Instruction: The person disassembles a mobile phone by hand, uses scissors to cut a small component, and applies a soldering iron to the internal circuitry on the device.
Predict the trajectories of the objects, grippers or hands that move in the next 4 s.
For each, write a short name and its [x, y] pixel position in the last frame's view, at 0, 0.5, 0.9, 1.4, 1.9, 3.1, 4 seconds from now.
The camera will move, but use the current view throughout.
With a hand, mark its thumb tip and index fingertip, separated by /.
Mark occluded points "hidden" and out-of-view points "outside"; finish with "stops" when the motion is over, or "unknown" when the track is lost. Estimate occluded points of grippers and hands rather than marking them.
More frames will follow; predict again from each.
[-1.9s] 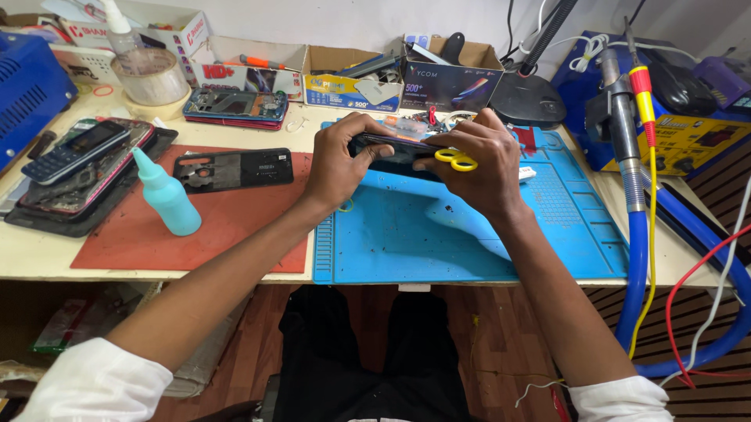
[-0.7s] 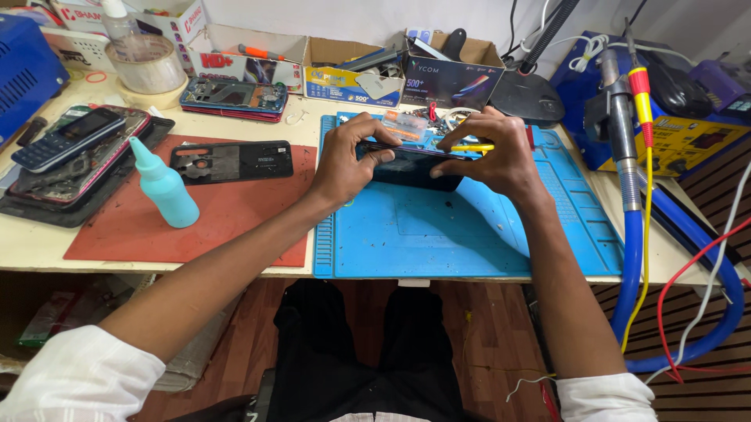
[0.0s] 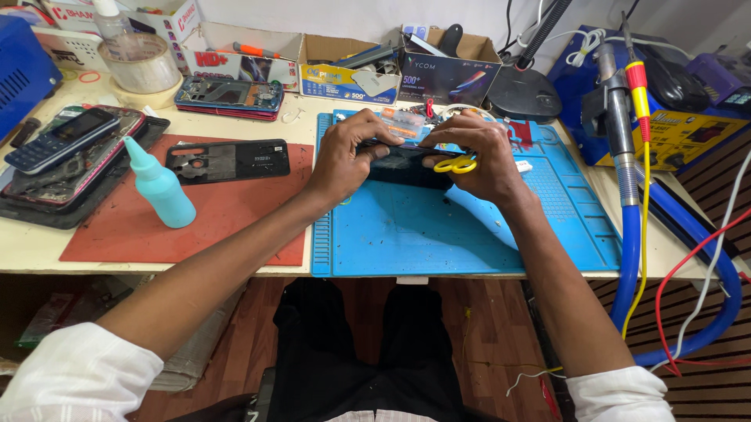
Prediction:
smartphone with back cover removed: [407, 165] [401, 160] [396, 163] [394, 160] [389, 164] [390, 165] [396, 169]
yellow-handled scissors: [455, 165] [447, 160] [428, 161] [438, 162] [423, 170] [413, 160] [439, 164]
left hand: [379, 153]/[401, 142] [393, 156]/[393, 122] [395, 156]/[383, 147] [392, 158]/[386, 143] [392, 155]/[379, 144] [395, 167]/[380, 143] [392, 161]/[380, 150]
right hand: [424, 166]/[423, 143] [413, 167]/[416, 138] [427, 165]/[412, 149] [410, 170]/[408, 137] [410, 168]/[393, 140] [430, 169]/[377, 141] [415, 175]/[411, 141]

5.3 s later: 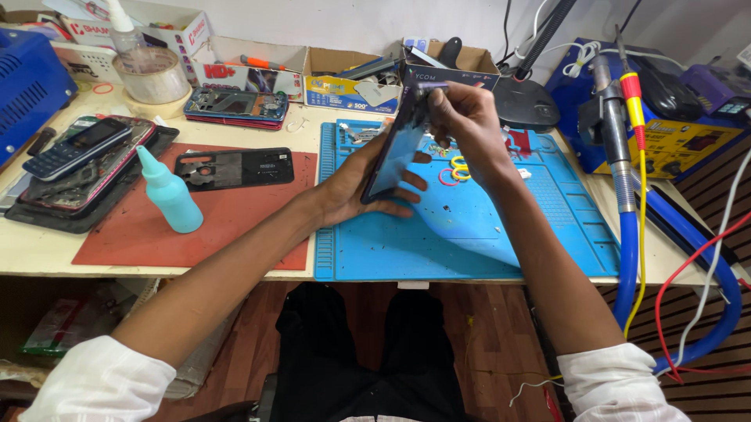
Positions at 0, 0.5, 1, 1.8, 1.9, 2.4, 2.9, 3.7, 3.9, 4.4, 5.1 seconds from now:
smartphone with back cover removed: [397, 143] [360, 150] [365, 155] [368, 159] [368, 159] [379, 166] [383, 172] [383, 173] [382, 173] [386, 173] [385, 179]
left hand: [384, 128]/[424, 162] [368, 134]/[384, 132] [368, 146]/[387, 136] [371, 149]/[390, 146] [374, 150]/[391, 145] [386, 166]/[397, 140] [395, 166]/[398, 149] [395, 169]/[397, 148] [396, 172]/[395, 147] [399, 173]/[400, 147] [397, 178]/[401, 155]
right hand: [435, 92]/[429, 117] [441, 161]/[433, 160] [444, 190]/[433, 184] [429, 200]/[430, 193] [427, 175]/[429, 169] [416, 152]/[422, 146] [409, 155]/[412, 147] [410, 155]/[413, 147] [408, 155]/[410, 146] [403, 156]/[404, 144] [400, 160]/[396, 145]

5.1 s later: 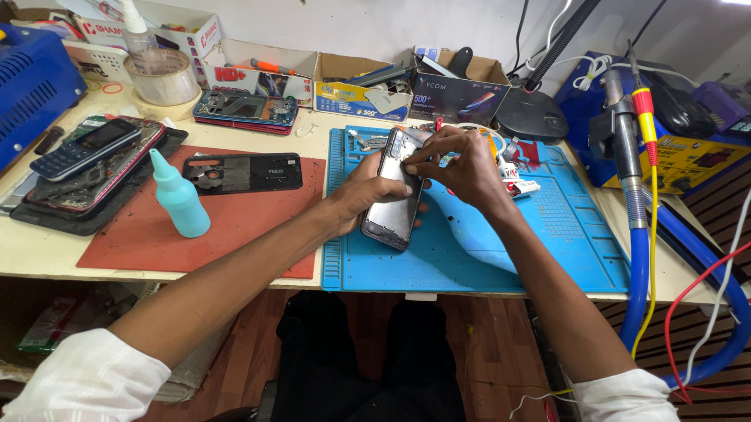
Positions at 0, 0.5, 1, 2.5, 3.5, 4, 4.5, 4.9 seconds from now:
smartphone with back cover removed: [395, 190] [393, 186] [389, 184] [389, 184] [385, 177] [381, 175] [380, 174] [385, 180]
grey pen-style electric screwdriver: [380, 75] [380, 75] [380, 75] [380, 75] [380, 75] [375, 78] [405, 65] [462, 82]
left hand: [408, 189]/[411, 166] [397, 167]/[423, 169] [398, 158]/[419, 159] [399, 161]/[394, 145] [391, 152]/[383, 141] [387, 148]/[380, 138] [389, 147]/[382, 132] [394, 154]/[389, 137]
right hand: [411, 171]/[407, 156] [413, 165]/[413, 158] [418, 155]/[421, 144] [472, 157]/[466, 149] [441, 124]/[436, 115] [386, 83]/[376, 74] [435, 81]/[425, 66] [454, 116]/[444, 107]

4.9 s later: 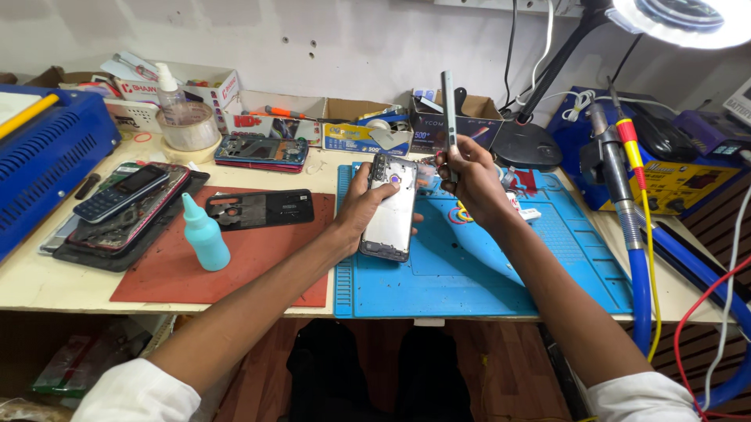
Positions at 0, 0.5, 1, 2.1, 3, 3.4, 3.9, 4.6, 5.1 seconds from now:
grey pen-style electric screwdriver: [449, 123] [473, 137] [476, 128] [476, 125] [476, 122] [475, 123] [473, 129] [465, 131] [466, 132]
left hand: [396, 185]/[392, 169] [406, 192]/[402, 176] [410, 189]/[408, 164] [407, 186]/[402, 166] [408, 192]/[403, 166] [412, 193]/[405, 165] [417, 192]/[407, 166] stops
right hand: [449, 149]/[440, 142] [452, 153]/[451, 143] [460, 146]/[462, 136] [452, 148]/[456, 136] [444, 155]/[452, 138] [442, 157]/[450, 141] [431, 166]/[443, 150] stops

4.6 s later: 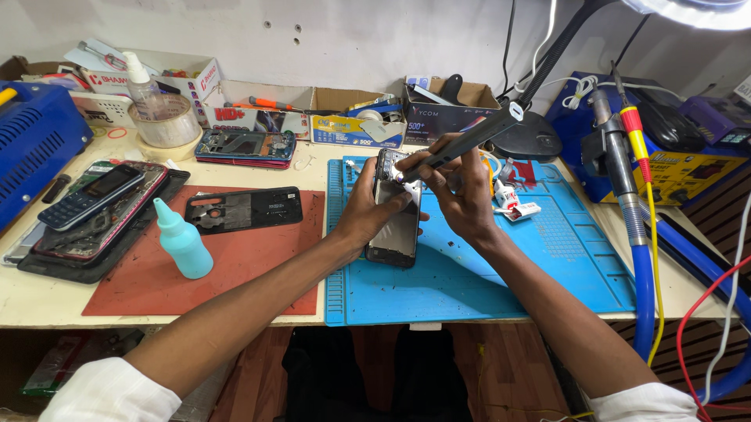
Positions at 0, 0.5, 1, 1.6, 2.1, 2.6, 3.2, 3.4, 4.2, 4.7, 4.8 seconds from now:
smartphone with back cover removed: [394, 209] [394, 208] [380, 193] [373, 192] [373, 190] [382, 197] [384, 198] [384, 201] stops
grey pen-style electric screwdriver: [464, 142] [462, 142] [482, 122] [443, 234] [430, 235] [423, 149] [417, 164] [413, 166] [463, 119] [458, 135] [456, 142]
left hand: [411, 196]/[398, 161] [412, 197]/[401, 162] [392, 181]/[378, 146] [375, 177]/[375, 148] [353, 153]/[383, 151] [360, 148]/[403, 161] [362, 146]/[405, 166] [364, 146]/[407, 170] [354, 145]/[404, 162] stops
right hand: [421, 168]/[436, 151] [421, 167]/[435, 151] [444, 159]/[452, 139] [449, 260]/[451, 240] [447, 253]/[442, 241] [421, 175]/[430, 173] [408, 181]/[412, 172] [408, 183]/[413, 174] [452, 135]/[443, 113] [459, 144]/[441, 128] [455, 142]/[443, 137]

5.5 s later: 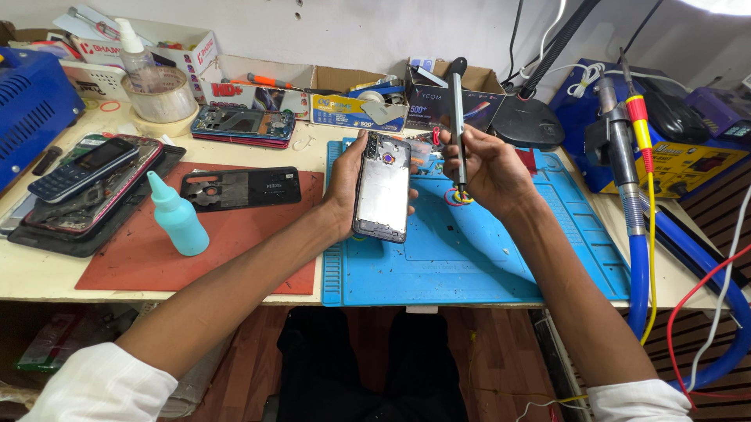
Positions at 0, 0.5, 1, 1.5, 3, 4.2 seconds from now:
grey pen-style electric screwdriver: [459, 131] [489, 118] [480, 121] [479, 120] [475, 123] [472, 126]
right hand: [468, 130]/[444, 120] [462, 129]/[478, 108] [448, 137]/[463, 115] [445, 138]/[463, 115] [445, 149]/[452, 127] [442, 149]/[450, 131]

